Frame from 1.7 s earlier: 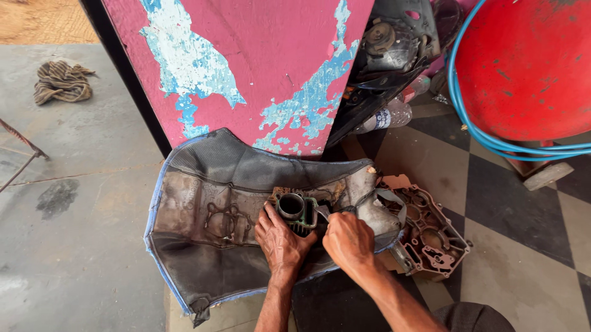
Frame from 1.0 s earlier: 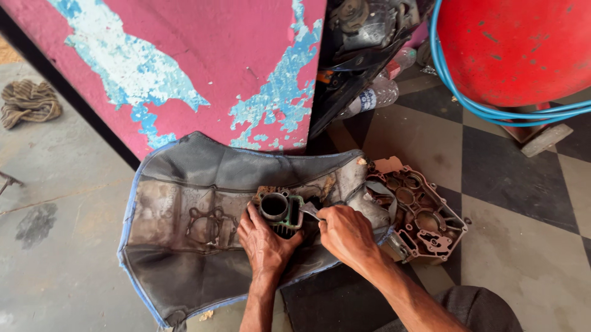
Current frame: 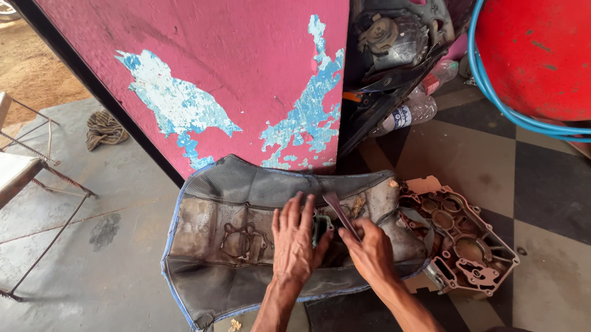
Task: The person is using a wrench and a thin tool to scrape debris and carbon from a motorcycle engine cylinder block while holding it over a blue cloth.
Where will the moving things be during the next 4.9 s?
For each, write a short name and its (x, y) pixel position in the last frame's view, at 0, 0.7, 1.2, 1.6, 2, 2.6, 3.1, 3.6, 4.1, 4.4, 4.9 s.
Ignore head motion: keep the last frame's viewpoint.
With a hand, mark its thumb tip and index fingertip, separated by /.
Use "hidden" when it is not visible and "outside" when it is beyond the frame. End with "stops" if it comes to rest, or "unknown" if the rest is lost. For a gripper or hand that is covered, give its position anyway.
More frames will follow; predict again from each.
flat metal scraper: (342, 215) (322, 209) (317, 215) (310, 215) (323, 202) (329, 206) (340, 224) (340, 223) (336, 223) (334, 219) (340, 230)
left hand: (329, 234)/(309, 196) (316, 237)/(296, 206) (317, 241)/(294, 206) (314, 245)/(295, 206) (324, 249)/(313, 215) (326, 229)/(318, 205) (316, 249)/(294, 216) (319, 254)/(298, 219) (320, 257)/(299, 219) (325, 258)/(300, 217) (325, 259)/(304, 225)
right hand: (344, 232)/(350, 227) (323, 227)/(331, 227) (323, 233)/(332, 231) (312, 234)/(323, 236) (320, 219)/(327, 220) (330, 232)/(333, 224) (334, 238)/(347, 243) (337, 235)/(350, 245) (327, 237)/(338, 232) (328, 232)/(339, 225) (337, 240)/(345, 224)

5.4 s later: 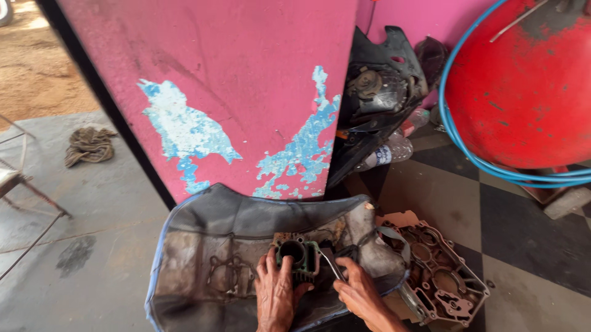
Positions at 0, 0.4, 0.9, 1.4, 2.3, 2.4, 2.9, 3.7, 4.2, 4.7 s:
flat metal scraper: (335, 268) (320, 252) (326, 252) (339, 259) (336, 262) (334, 260) (336, 255) (348, 269) (350, 273) (345, 266)
left hand: (310, 289)/(290, 254) (306, 293)/(293, 246) (284, 316)/(277, 290) (289, 279)/(278, 249) (320, 280)/(272, 243) (320, 281)/(272, 243) (317, 281)/(273, 244) (316, 285)/(271, 241) outside/(280, 307) (295, 295)/(280, 246)
right hand: (337, 284)/(338, 262) (324, 270)/(326, 247) (327, 272)/(332, 246) (340, 272)/(344, 260) (343, 275)/(342, 260) (342, 273)/(341, 261) (346, 264)/(342, 254) (355, 278)/(357, 266) (314, 329)/(321, 314) (346, 276)/(354, 253)

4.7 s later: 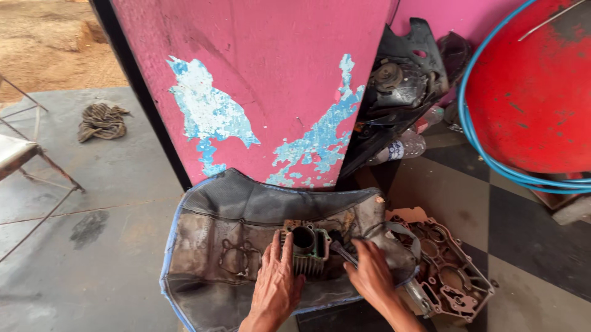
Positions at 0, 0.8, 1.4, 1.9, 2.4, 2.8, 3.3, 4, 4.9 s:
flat metal scraper: (346, 255) (354, 251) (338, 249) (337, 238) (338, 240) (336, 255) (338, 256) (327, 242) (333, 243)
left hand: (299, 281)/(286, 233) (329, 269)/(287, 227) stops
right hand: (347, 266)/(356, 243) (355, 266)/(362, 240) (342, 260)/(342, 247) (351, 248)/(345, 240) (345, 250)/(341, 237) (341, 268)/(344, 256) (341, 267)/(344, 257) (330, 256)/(331, 241) (336, 255)/(336, 242)

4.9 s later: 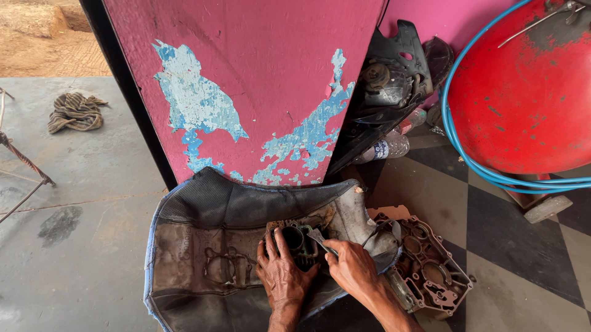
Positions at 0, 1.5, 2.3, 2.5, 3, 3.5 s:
flat metal scraper: (324, 243) (337, 239) (338, 245) (334, 243) hidden hidden
left hand: (317, 269)/(274, 227) (319, 267)/(276, 225) (317, 267)/(274, 225) (299, 257)/(259, 224) (238, 244)/(220, 231) (182, 257)/(152, 260)
right hand: (327, 255)/(327, 243) (346, 248)/(344, 239) (345, 257)/(347, 244) (340, 251)/(347, 240) (300, 236)/(309, 236) (301, 246)/(314, 244)

